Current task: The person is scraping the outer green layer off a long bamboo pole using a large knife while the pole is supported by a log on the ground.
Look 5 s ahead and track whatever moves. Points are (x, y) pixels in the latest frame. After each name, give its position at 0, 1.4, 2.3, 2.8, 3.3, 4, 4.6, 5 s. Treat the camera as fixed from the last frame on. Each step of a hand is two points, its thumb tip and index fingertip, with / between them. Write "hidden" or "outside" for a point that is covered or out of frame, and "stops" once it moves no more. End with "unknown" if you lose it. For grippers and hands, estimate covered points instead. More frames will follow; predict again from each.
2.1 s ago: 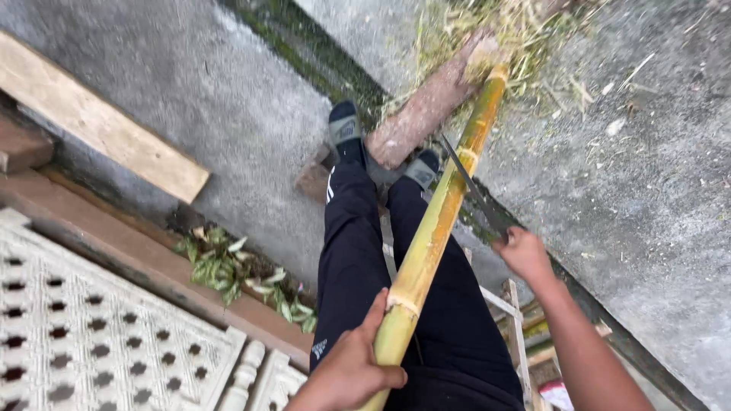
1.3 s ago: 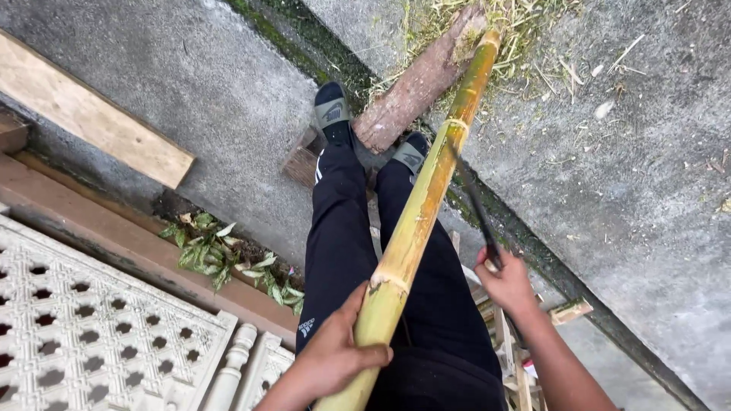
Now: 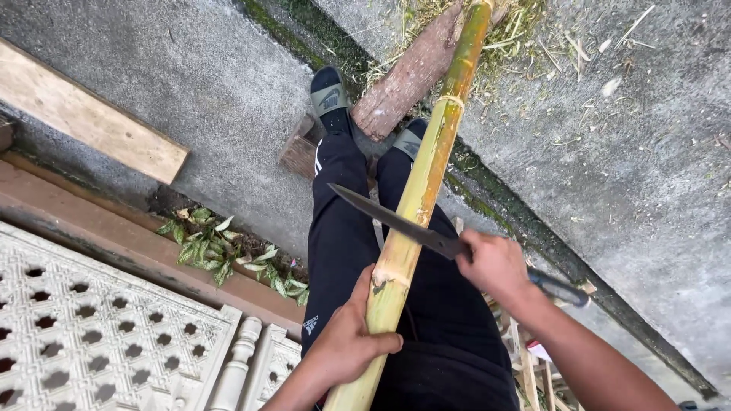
long bamboo pole: (415, 210) (418, 213) (417, 223) stops
large knife with long black handle: (445, 245) (440, 273) (464, 210) (445, 241) (460, 225) (452, 239) (477, 214) (484, 205)
left hand: (397, 343)/(365, 265) (399, 351)/(367, 271) (399, 356)/(370, 275) (399, 357)/(367, 276) (400, 356)/(374, 270) (399, 357)/(371, 271) stops
right hand: (462, 254)/(466, 246) (462, 268)/(462, 256) (473, 222)/(479, 218) (458, 244)/(465, 235) (468, 235)/(477, 229) (471, 235)/(481, 229) (492, 221)/(500, 215) (495, 209)/(503, 208)

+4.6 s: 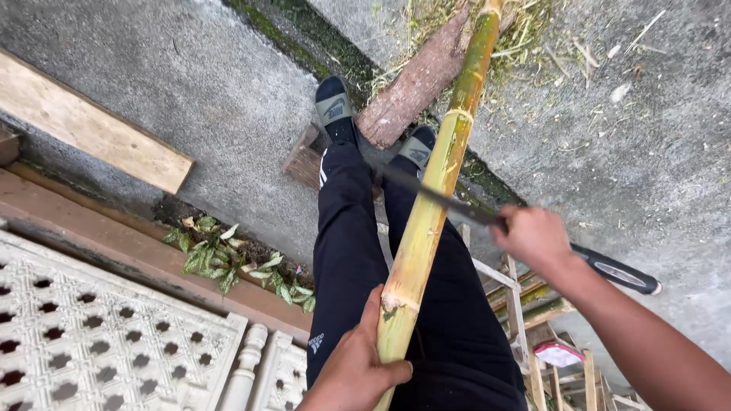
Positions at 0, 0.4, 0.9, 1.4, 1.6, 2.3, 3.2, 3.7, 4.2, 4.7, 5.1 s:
large knife with long black handle: (482, 217) (490, 208) (491, 186) (505, 173) (505, 174) (497, 189) (509, 154) (493, 175) (493, 175) (503, 151) (489, 176)
left hand: (407, 369)/(378, 281) (403, 370)/(377, 282) (401, 374)/(374, 282) (402, 378)/(370, 290) (404, 376)/(372, 287) (402, 380)/(372, 290) (401, 381)/(370, 293) (398, 381)/(367, 291) (399, 382)/(367, 294) (398, 384)/(375, 294) (396, 381)/(374, 294)
right hand: (498, 224)/(506, 218) (501, 211)/(508, 210) (505, 202)/(507, 201) (516, 184)/(529, 186) (517, 191)/(526, 190) (512, 200)/(520, 197) (519, 165)/(533, 171) (509, 174)/(526, 182) (505, 182)/(514, 177) (511, 171)/(514, 170) (502, 190)/(506, 185)

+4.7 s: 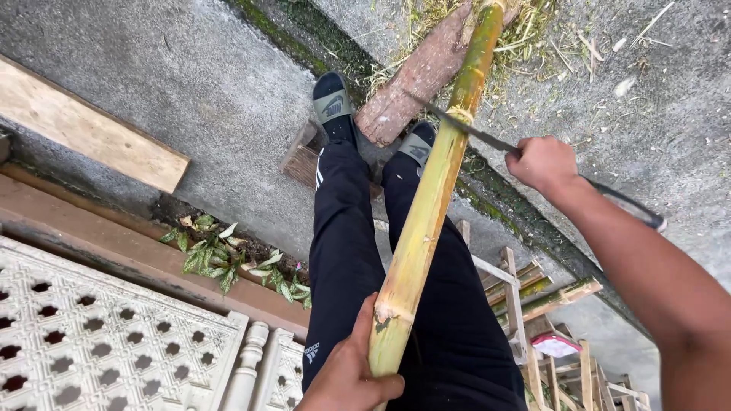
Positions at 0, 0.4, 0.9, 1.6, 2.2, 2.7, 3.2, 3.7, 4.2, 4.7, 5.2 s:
large knife with long black handle: (500, 145) (487, 170) (471, 183) (473, 195) (463, 208) (472, 179) (466, 190) (460, 195) (474, 159) (463, 173) (472, 157)
right hand: (508, 165)/(512, 164) (500, 184)/(504, 179) (484, 194)/(489, 186) (482, 204)/(486, 195) (481, 206)/(482, 202) (480, 196)/(482, 189) (482, 193)/(484, 191) (474, 205)/(477, 199) (484, 175)/(490, 176) (474, 175)/(483, 176) (475, 176)/(481, 176)

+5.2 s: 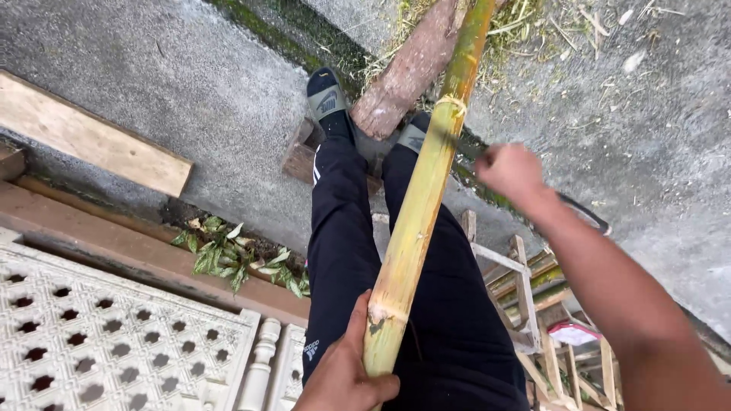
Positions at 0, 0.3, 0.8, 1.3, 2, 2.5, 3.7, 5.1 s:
long bamboo pole: (413, 233) (413, 233) (408, 231) (407, 229) (407, 236) (406, 242) (400, 219) (385, 213)
large knife with long black handle: (471, 152) (467, 163) (461, 163) (461, 163) (467, 148) (470, 145) (429, 235) (386, 278)
left hand: (386, 384)/(363, 289) (384, 383)/(362, 288) (386, 380)/(364, 285) (384, 381)/(356, 287) (382, 387)/(354, 291) (380, 390)/(351, 298) (384, 379)/(369, 285) (362, 357)/(341, 272)
right hand: (475, 171)/(482, 170) (473, 177)/(477, 172) (475, 170)/(482, 169) (477, 179)/(479, 174) (481, 164)/(487, 163) (483, 154)/(491, 156) (447, 245)/(445, 234) (404, 284)/(410, 273)

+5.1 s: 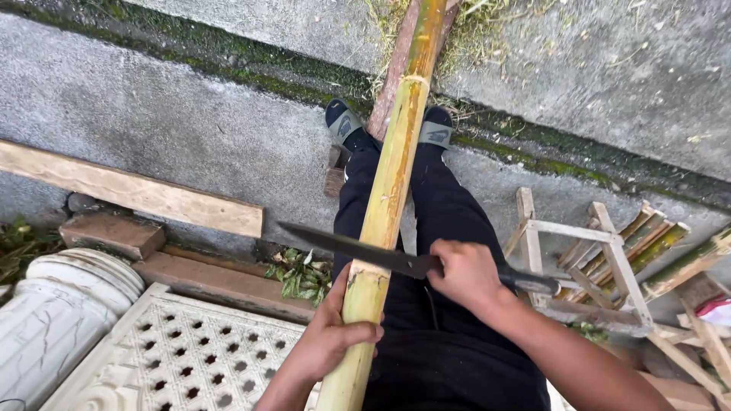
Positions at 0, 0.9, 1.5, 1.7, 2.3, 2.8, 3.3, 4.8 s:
large knife with long black handle: (413, 265) (434, 224) (422, 256) (409, 275) (427, 235) (409, 285) (428, 276) (455, 223)
left hand: (376, 331)/(361, 260) (373, 333)/(355, 261) (373, 334)/(352, 257) (374, 334)/(356, 258) (375, 337)/(353, 262) (384, 316)/(369, 267) (392, 296)/(371, 266) (400, 298)/(390, 264)
right hand: (433, 269)/(436, 258) (446, 243)/(452, 237) (444, 259)/(450, 247) (434, 278)/(440, 267) (441, 246)/(446, 239) (434, 278)/(438, 267) (439, 288)/(453, 279) (455, 244)/(485, 242)

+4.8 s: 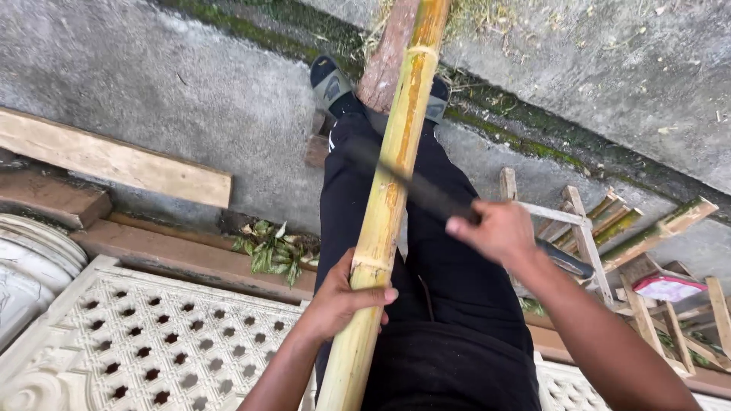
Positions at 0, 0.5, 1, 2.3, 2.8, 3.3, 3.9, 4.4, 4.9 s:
long bamboo pole: (391, 187) (391, 183) (389, 182) (394, 186) (396, 181) (397, 182) (400, 183) (399, 174) (398, 174)
large knife with long black handle: (445, 207) (425, 252) (423, 264) (427, 251) (429, 250) (439, 218) (450, 204) (444, 200) (432, 234)
left hand: (392, 287)/(380, 249) (390, 291)/(386, 262) (387, 291)/(386, 270) (391, 288)/(381, 262) (393, 290)/(385, 260) (399, 291)/(387, 250) (403, 259)/(389, 241) (400, 252)/(391, 240) (401, 254)/(399, 241)
right hand: (445, 229)/(474, 226) (431, 273)/(460, 248) (427, 287)/(463, 259) (431, 271)/(468, 247) (429, 272)/(464, 248) (439, 241)/(480, 230) (449, 222)/(477, 210) (445, 221)/(485, 210) (438, 255)/(466, 229)

